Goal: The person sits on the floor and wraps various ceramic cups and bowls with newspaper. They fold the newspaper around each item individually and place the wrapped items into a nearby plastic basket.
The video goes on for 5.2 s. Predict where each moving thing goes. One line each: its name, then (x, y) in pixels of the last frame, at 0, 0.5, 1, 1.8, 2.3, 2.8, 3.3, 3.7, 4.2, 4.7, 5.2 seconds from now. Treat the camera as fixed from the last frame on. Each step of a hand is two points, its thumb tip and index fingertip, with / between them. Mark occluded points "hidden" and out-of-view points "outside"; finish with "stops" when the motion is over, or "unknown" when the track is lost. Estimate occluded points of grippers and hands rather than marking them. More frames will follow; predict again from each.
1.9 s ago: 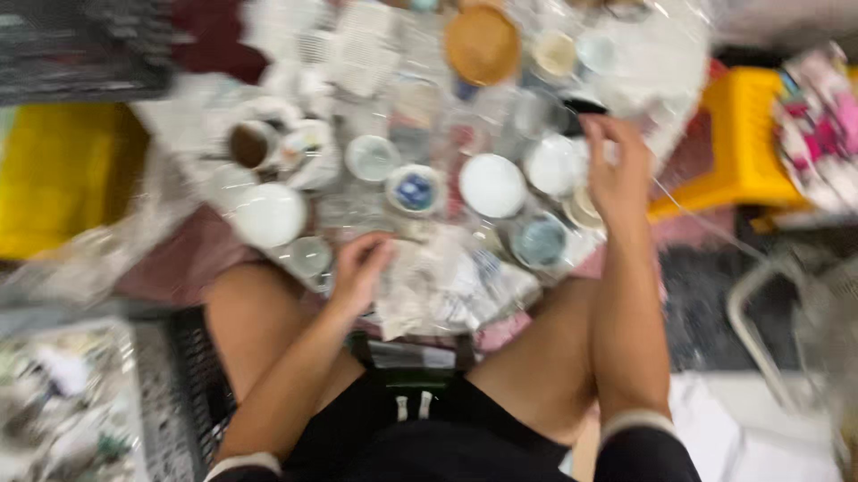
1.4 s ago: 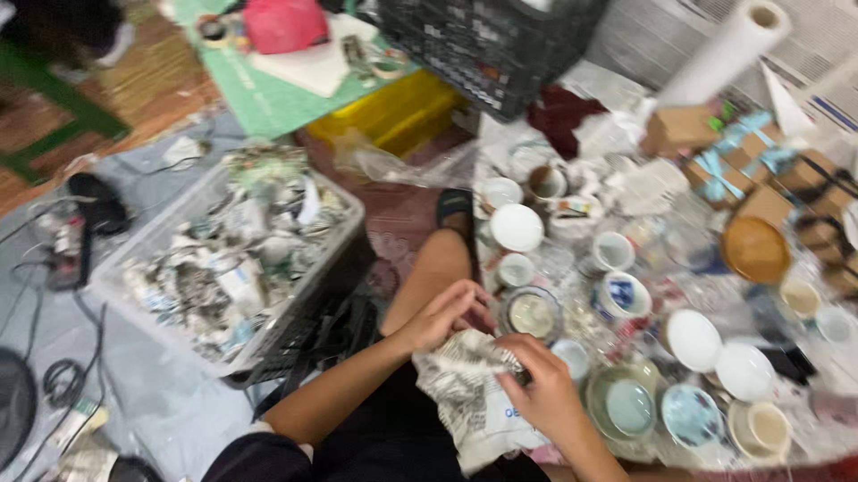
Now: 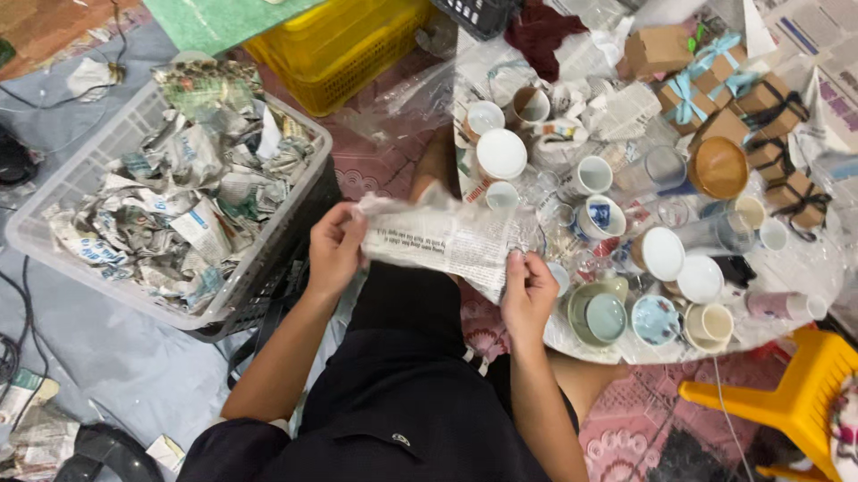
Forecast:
newspaper sheet with blue lettering: (436, 241) (499, 250) (520, 274) (517, 316) (512, 321) (487, 286) (529, 272) (564, 299) (545, 287) (559, 260) (558, 263)
left hand: (367, 225)/(376, 216) (451, 261)/(455, 256) (495, 262)/(498, 256) (493, 278)/(501, 264) (485, 284)/(482, 280) (435, 246)/(457, 226) (505, 285)/(508, 256) (548, 300)/(555, 288) (529, 274)/(544, 250) (548, 260)/(552, 233) (556, 255)/(557, 239)
right hand: (514, 255)/(507, 267) (530, 298)/(529, 292) (542, 309)/(540, 301) (556, 313)/(566, 297) (612, 342)/(575, 294) (547, 319)/(589, 289) (556, 335)/(585, 288) (602, 319)/(603, 287) (583, 311)/(578, 290) (581, 289)/(599, 283) (581, 283)/(583, 283)

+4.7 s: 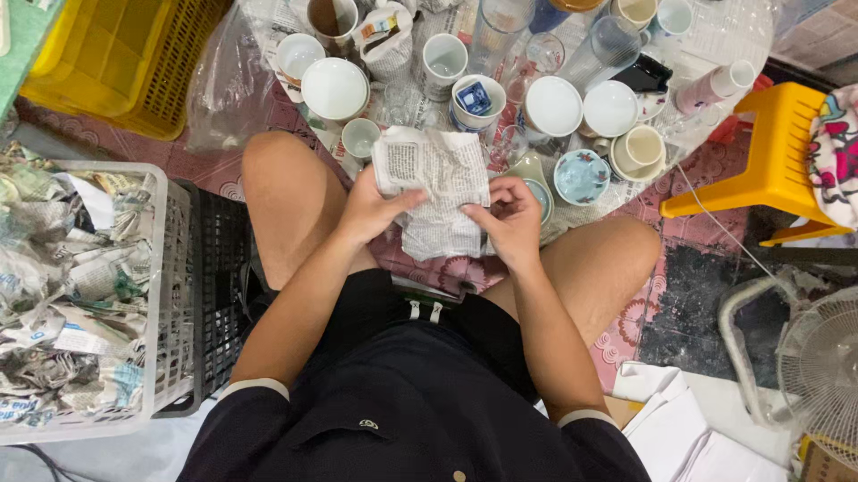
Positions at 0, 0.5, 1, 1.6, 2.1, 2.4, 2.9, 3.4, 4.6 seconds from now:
newspaper sheet with blue lettering: (433, 190) (434, 193) (443, 171) (449, 173) (447, 186) (449, 214) (456, 198) (440, 233) (450, 207)
left hand: (422, 197)/(415, 164) (423, 189)/(419, 170) (421, 185)/(422, 176) (421, 186)/(424, 177) (417, 187)/(420, 174) (421, 205)/(414, 207) (401, 179)/(411, 160) (435, 213)/(430, 203) (432, 212)/(436, 199)
right hand: (469, 208)/(484, 192) (470, 200)/(474, 198) (471, 198)/(473, 185) (486, 190)/(486, 179) (488, 192)/(489, 180) (502, 185)/(491, 184) (486, 192)/(491, 176) (471, 200)/(466, 192) (462, 209)/(473, 187)

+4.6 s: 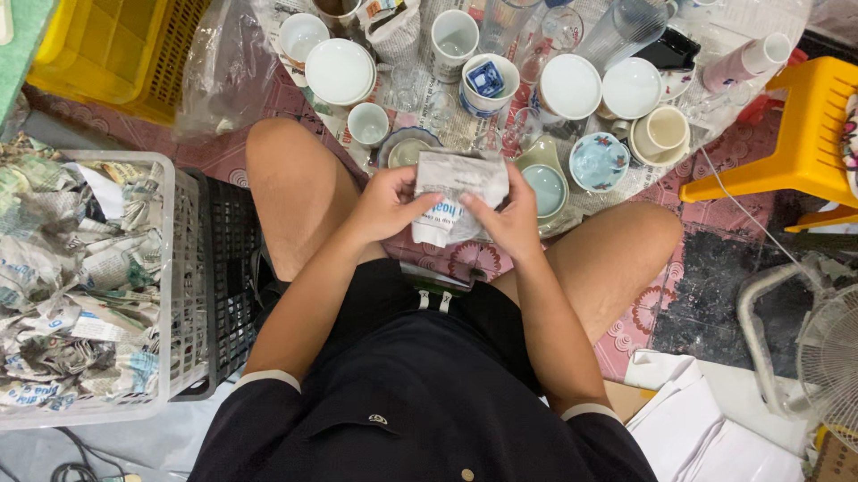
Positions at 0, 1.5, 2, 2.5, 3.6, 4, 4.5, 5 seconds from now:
newspaper sheet with blue lettering: (456, 194) (456, 195) (454, 188) (463, 207) (448, 197) (446, 211) (447, 201) (440, 207)
left hand: (437, 200)/(441, 186) (431, 191)/(428, 181) (442, 198)/(434, 160) (429, 209)/(454, 197) (447, 199)/(451, 183) (428, 212)/(458, 206) (431, 216)/(443, 194) (431, 214)/(433, 208)
right hand: (469, 196)/(479, 172) (529, 180)/(537, 148) (469, 197)/(469, 185) (472, 204)/(477, 198) (472, 202)/(472, 204) (468, 215)/(472, 194) (462, 207)/(466, 201) (462, 207)/(462, 195)

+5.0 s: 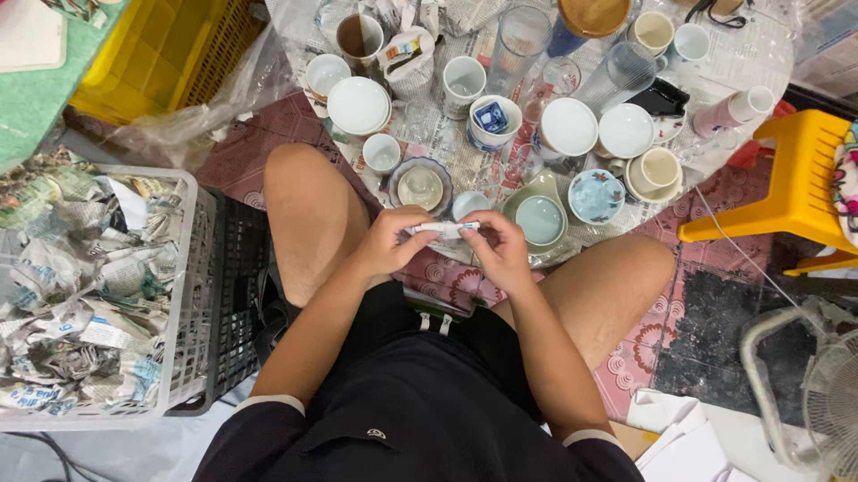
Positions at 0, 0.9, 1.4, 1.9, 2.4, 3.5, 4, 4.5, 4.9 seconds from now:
left hand: (435, 235)/(437, 230) (443, 228)/(444, 205) (443, 227)/(443, 213) (448, 227)/(442, 214) (433, 227)/(428, 214) (194, 280)/(191, 284) (219, 272)/(207, 276) (241, 251)/(222, 263) (278, 185)/(266, 165)
right hand: (464, 231)/(465, 220) (457, 233)/(455, 221) (457, 228)/(456, 207) (461, 226)/(460, 214) (459, 223)/(459, 213) (234, 348)/(219, 345) (252, 318)/(239, 312) (264, 298)/(253, 290) (362, 223)/(355, 207)

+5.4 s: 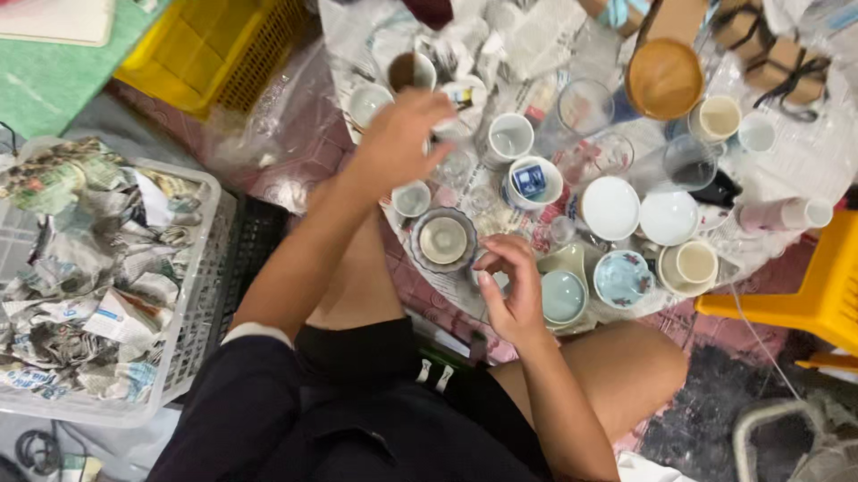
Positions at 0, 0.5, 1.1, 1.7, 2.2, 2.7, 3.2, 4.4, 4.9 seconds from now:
newspaper sheet with colour photo: (460, 104) (467, 106) (472, 107) (394, 98) (405, 270) (395, 304) (412, 269) (610, 211) (603, 218)
clear drinking glass: hidden hidden hidden hidden hidden hidden hidden (365, 209) (478, 81)
left hand: (447, 151)/(453, 128) (453, 121)/(475, 98) (459, 142)/(502, 87) (360, 119)/(381, 57) (362, 244)/(419, 245) (362, 263)/(403, 267) (377, 288)/(375, 249) (389, 250)/(369, 177) (491, 118)/(478, 44)
right hand: (482, 275)/(490, 246) (484, 272)/(510, 232) (478, 271)/(505, 229) (448, 284)/(449, 245) (425, 316)/(445, 248) (406, 345)/(408, 315) (441, 287)/(460, 246) (646, 241)/(677, 222) (632, 247)/(676, 233)

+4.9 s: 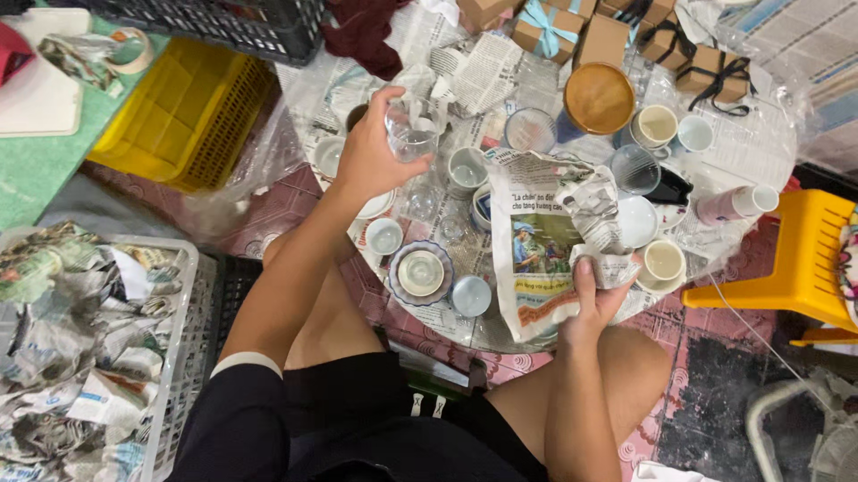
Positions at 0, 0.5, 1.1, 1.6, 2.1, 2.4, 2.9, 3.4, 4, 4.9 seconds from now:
newspaper sheet with colour photo: (552, 241) (545, 248) (534, 252) (465, 268) (409, 333) (370, 316) (408, 356) (401, 338) (390, 305) (343, 347)
clear drinking glass: (410, 130) (434, 147) (434, 146) (417, 167) stops
left hand: (428, 162)/(403, 98) (432, 169)/(422, 119) (438, 184)/(421, 136) (416, 255)/(422, 226) (370, 313)/(383, 305) (322, 305)/(338, 299) (359, 322)/(372, 317) (333, 317)/(344, 309) (330, 314)/(332, 296) (237, 379)/(293, 297)
right hand: (584, 266)/(623, 246) (575, 268)/(605, 255) (563, 271)/(593, 258) (516, 315)/(525, 270) (409, 318)/(436, 259) (433, 294)/(429, 290) (476, 263)/(475, 266) (441, 292)/(456, 255) (425, 283)/(422, 271) (399, 299)/(417, 261)

